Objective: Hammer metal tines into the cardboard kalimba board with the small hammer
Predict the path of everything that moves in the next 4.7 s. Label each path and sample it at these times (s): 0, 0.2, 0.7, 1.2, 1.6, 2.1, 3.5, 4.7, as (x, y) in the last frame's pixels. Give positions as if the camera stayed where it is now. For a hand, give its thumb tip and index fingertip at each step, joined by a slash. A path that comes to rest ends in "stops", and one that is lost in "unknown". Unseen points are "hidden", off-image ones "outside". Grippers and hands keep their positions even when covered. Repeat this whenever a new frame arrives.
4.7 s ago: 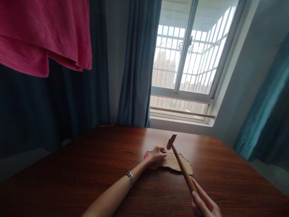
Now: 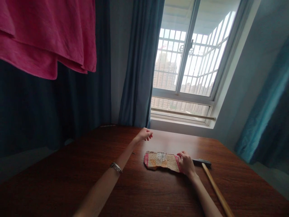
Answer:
thin metal tine: (131, 152) (131, 152) (142, 151) (153, 150) (162, 149) (172, 152) (168, 155) (167, 156)
left hand: (152, 133)/(152, 137) (140, 145)/(137, 149) (133, 152)/(132, 152) unknown
right hand: (180, 156)/(177, 156) (182, 157)/(179, 157) (182, 157)/(179, 158) (182, 157)/(178, 157) (172, 154)/(168, 152) (173, 151)/(171, 152) (169, 155)/(167, 157) (219, 198)/(218, 190)

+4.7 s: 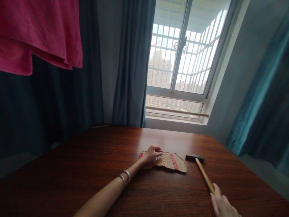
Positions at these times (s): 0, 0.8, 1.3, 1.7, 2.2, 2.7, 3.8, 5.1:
small hammer with wooden handle: (206, 178) (176, 166) (177, 163) (175, 164) (175, 164) (175, 165) (179, 166) (171, 165)
right hand: (212, 193)/(211, 184) (184, 182)/(181, 171) (184, 181)/(182, 171) (183, 181)/(180, 172) (183, 181)/(181, 171) (184, 180)/(181, 171) (187, 184)/(185, 174) (178, 182)/(176, 172)

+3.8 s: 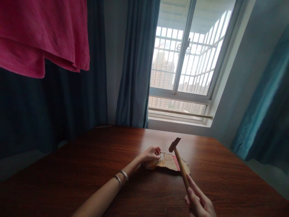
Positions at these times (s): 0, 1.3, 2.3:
small hammer with wooden handle: (182, 169) (174, 167) (172, 167)
right hand: (190, 187)/(188, 177) (181, 185)/(179, 174) (180, 182)/(177, 172)

